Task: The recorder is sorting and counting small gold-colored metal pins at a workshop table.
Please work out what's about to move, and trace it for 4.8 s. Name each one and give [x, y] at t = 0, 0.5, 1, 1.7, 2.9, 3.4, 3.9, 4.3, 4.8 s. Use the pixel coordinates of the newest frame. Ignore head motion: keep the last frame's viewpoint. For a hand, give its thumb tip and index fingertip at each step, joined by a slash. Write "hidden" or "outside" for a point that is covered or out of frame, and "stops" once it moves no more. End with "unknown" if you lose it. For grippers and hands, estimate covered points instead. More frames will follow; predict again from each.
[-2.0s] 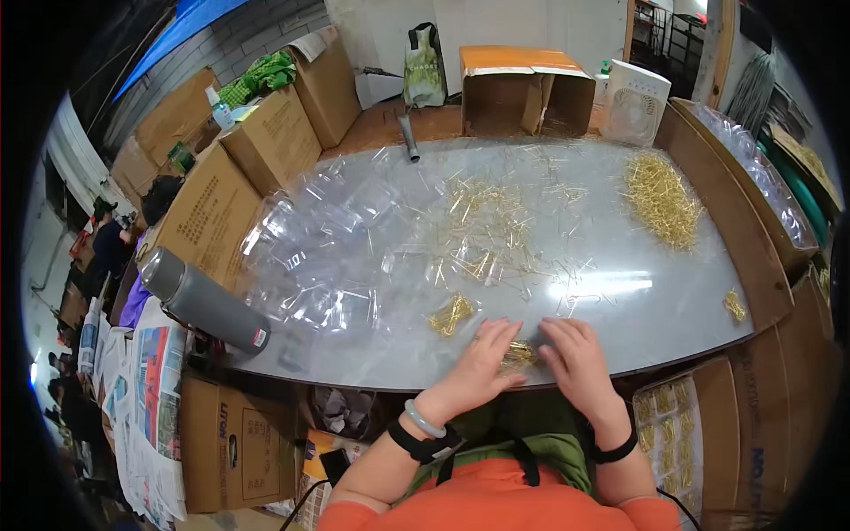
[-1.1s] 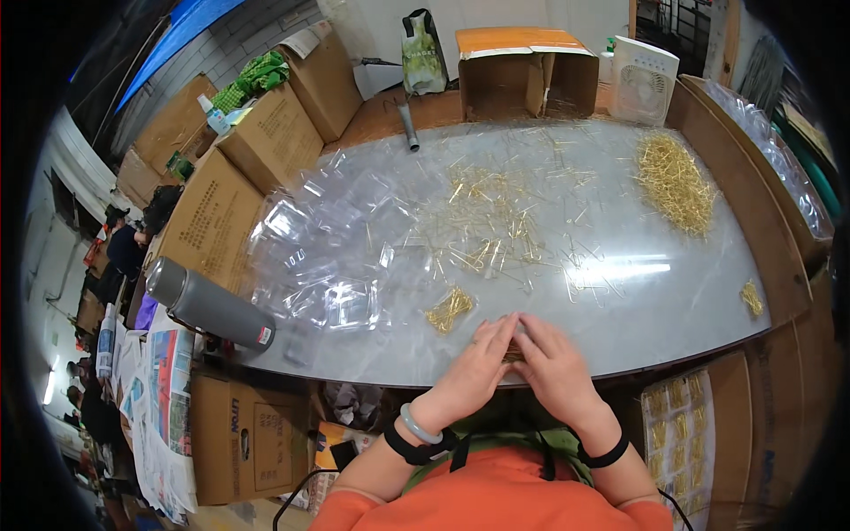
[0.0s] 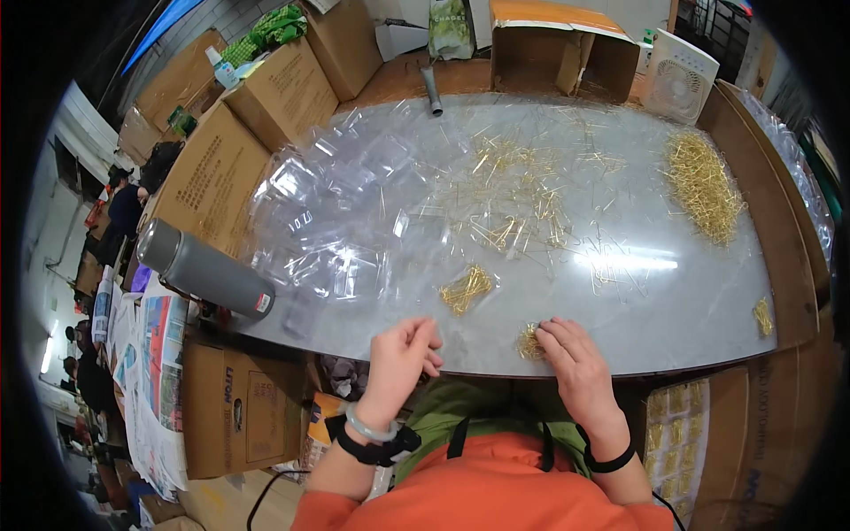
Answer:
clear plastic clamshell box with gold pins: [466, 289] [468, 298] [497, 401] [494, 387] [529, 336] [537, 335] stops
small bunch of gold pins: [530, 342] [533, 341] [522, 342] [499, 374] hidden hidden hidden hidden hidden
left hand: [432, 323]/[435, 325] [453, 317]/[455, 323] [475, 401]/[476, 406] [482, 383]/[483, 384] [514, 360]/[507, 303] [522, 360]/[526, 315] stops
right hand: [556, 357]/[543, 332] [558, 355]/[545, 329] [549, 357]/[534, 332] [520, 389]/[509, 371] [545, 342]/[556, 298] [561, 338]/[566, 315] [569, 337]/[573, 321] [566, 344]/[570, 331] [562, 335]/[564, 328]

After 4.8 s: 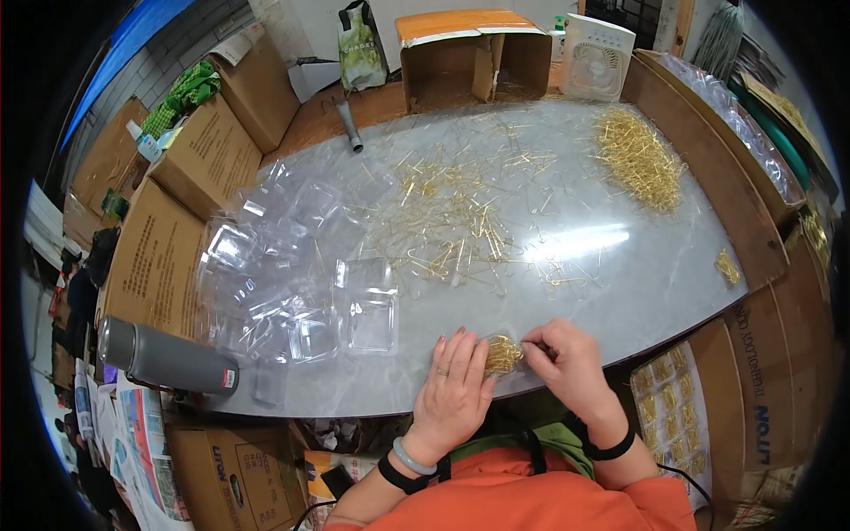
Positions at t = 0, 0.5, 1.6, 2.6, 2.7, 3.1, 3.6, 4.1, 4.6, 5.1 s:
clear plastic clamshell box with gold pins: [501, 354] [498, 358] [476, 364] [492, 356] [492, 357] [478, 367] [498, 356] [703, 286] [714, 282] [714, 282]
left hand: [490, 379]/[484, 341] [489, 379]/[480, 342] [486, 396]/[438, 323] [489, 376]/[474, 338] [487, 377]/[474, 340] [467, 396]/[438, 330] [450, 384]/[425, 329] [445, 382]/[437, 333] [450, 380]/[447, 340] [468, 379]/[465, 344]
right hand: [525, 347]/[525, 340] [514, 358]/[518, 339] [473, 369]/[482, 333] [520, 355]/[516, 337] [514, 362]/[510, 340] [488, 387]/[488, 339] [504, 375]/[507, 335] [695, 296]/[712, 281] [637, 287]/[652, 244] [490, 286]/[483, 234]

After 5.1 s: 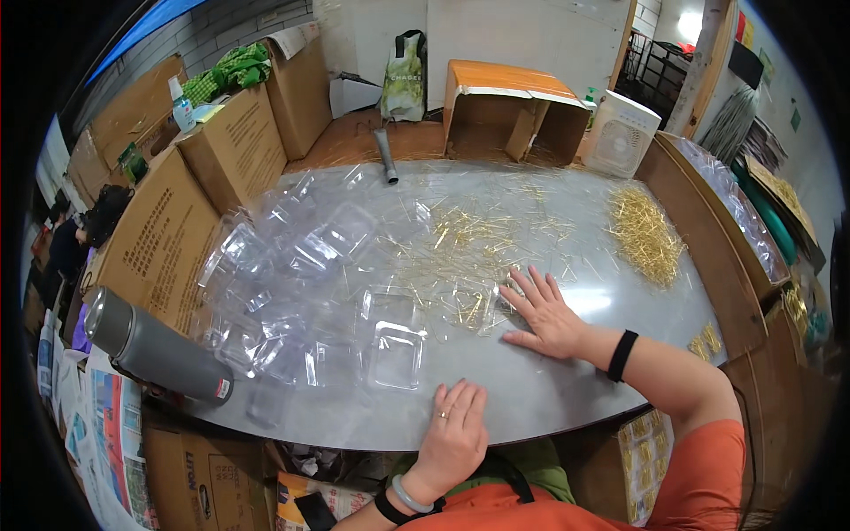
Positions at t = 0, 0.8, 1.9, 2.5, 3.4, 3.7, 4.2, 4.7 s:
small bunch of gold pins: [511, 303] [526, 338] [531, 357] [550, 375] stops
left hand: [478, 422]/[481, 389] [486, 419]/[481, 389] [485, 412]/[480, 385] [508, 399]/[496, 365] [463, 429]/[458, 402] [488, 458]/[485, 439] [473, 469]/[478, 454] [437, 449]/[436, 428]
right hand: [504, 338]/[503, 288] [526, 377]/[522, 335] [531, 396]/[522, 369] [501, 444]/[489, 432] [502, 458]/[487, 448] [476, 471]/[467, 468] [476, 488]/[470, 482] [523, 428]/[538, 395]

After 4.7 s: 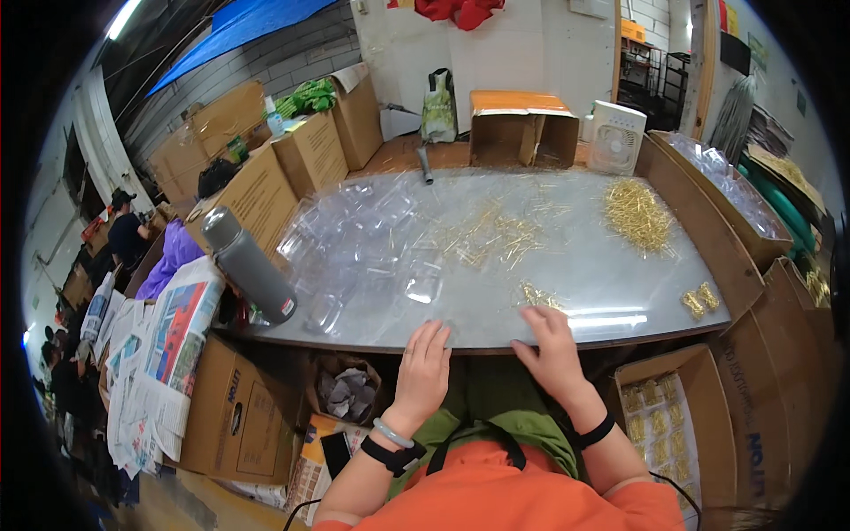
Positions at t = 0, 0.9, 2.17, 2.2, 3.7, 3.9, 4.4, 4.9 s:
small bunch of gold pins: [539, 300] [517, 323] [512, 324] [512, 324] hidden [510, 300] [494, 311] [491, 314]
left hand: [446, 353]/[445, 328] [499, 353]/[487, 299] [512, 346]/[508, 310] [512, 347]/[508, 310] [520, 312]/[533, 290] [526, 313]/[540, 294] [479, 352]/[464, 316] [488, 345]/[479, 311]
right hand: [518, 343]/[526, 308] [539, 329]/[540, 300] [524, 343]/[515, 311] [524, 342]/[515, 311] [513, 347]/[504, 335] [508, 345]/[501, 331] [515, 344]/[514, 300] [503, 346]/[500, 313]

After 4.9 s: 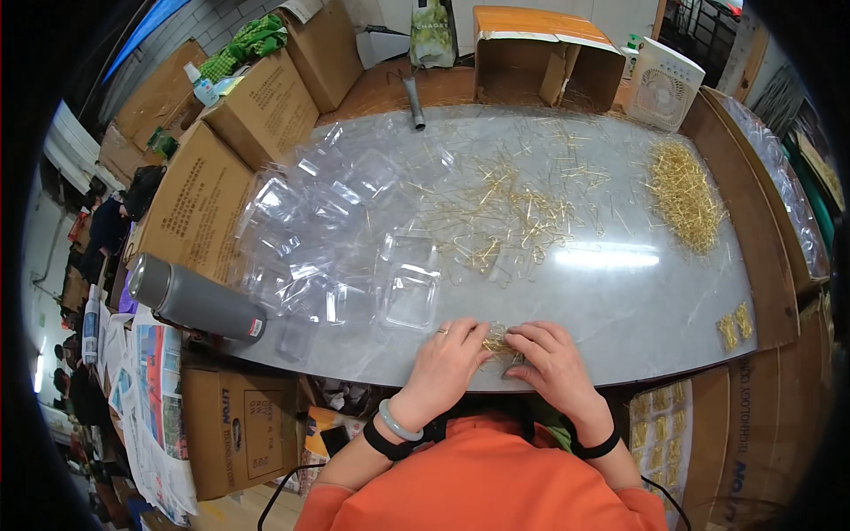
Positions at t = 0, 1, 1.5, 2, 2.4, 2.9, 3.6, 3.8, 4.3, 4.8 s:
small bunch of gold pins: [498, 344] [517, 352] [516, 353] [506, 355] [489, 351] [490, 354] [513, 351] [514, 352] [503, 358] hidden
left hand: [492, 368]/[484, 325] [507, 374]/[506, 339] [502, 376]/[506, 338] [493, 368]/[501, 329] [494, 375]/[487, 313] [473, 367]/[484, 336] [496, 374]/[515, 329] [496, 370]/[509, 331] [492, 370]/[501, 327] [491, 370]/[497, 341]
right hand: [511, 373]/[510, 336] [527, 377]/[533, 338] [523, 375]/[527, 348] [514, 373]/[514, 333] [505, 366]/[499, 338] [521, 367]/[509, 350] [526, 365]/[524, 338] [519, 378]/[526, 323] [507, 382]/[507, 326] [506, 379]/[500, 342]

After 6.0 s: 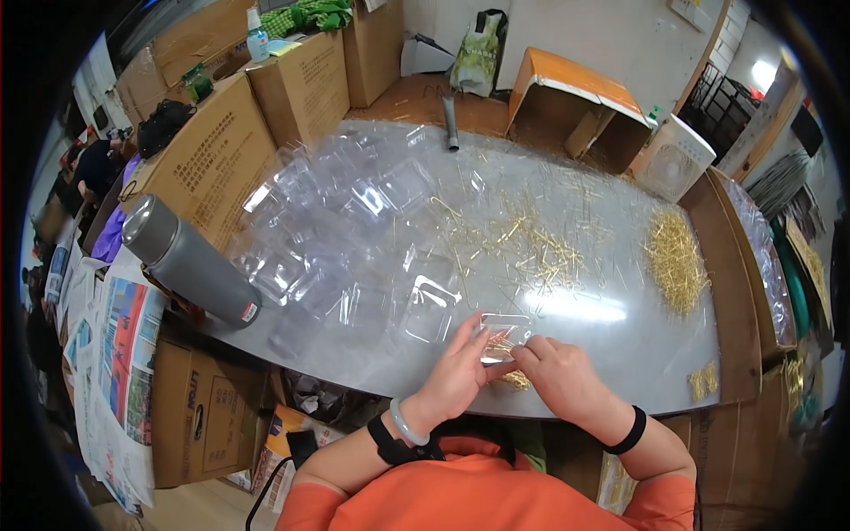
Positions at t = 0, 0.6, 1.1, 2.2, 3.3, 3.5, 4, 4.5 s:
small bunch of gold pins: [515, 378] [515, 378] [515, 378] [515, 378] [515, 378] [515, 378] [507, 377] [477, 422]
clear plastic clamshell box: [502, 339] [508, 360] [514, 360] [524, 372] [522, 389] [469, 372] [455, 407] [457, 437]
left hand: [483, 330]/[490, 312] [494, 351]/[505, 335] [495, 354]/[503, 333] [512, 372]/[517, 352] [515, 386]/[523, 364] [454, 366]/[462, 341] [433, 401]/[442, 380] [447, 432]/[458, 416]
right hand: [525, 369]/[522, 358] [525, 372]/[524, 362] [527, 383]/[537, 377] [557, 397]/[560, 392] [540, 396]/[541, 390] [566, 389]/[570, 370] [515, 392]/[509, 370] [494, 436]/[485, 415]

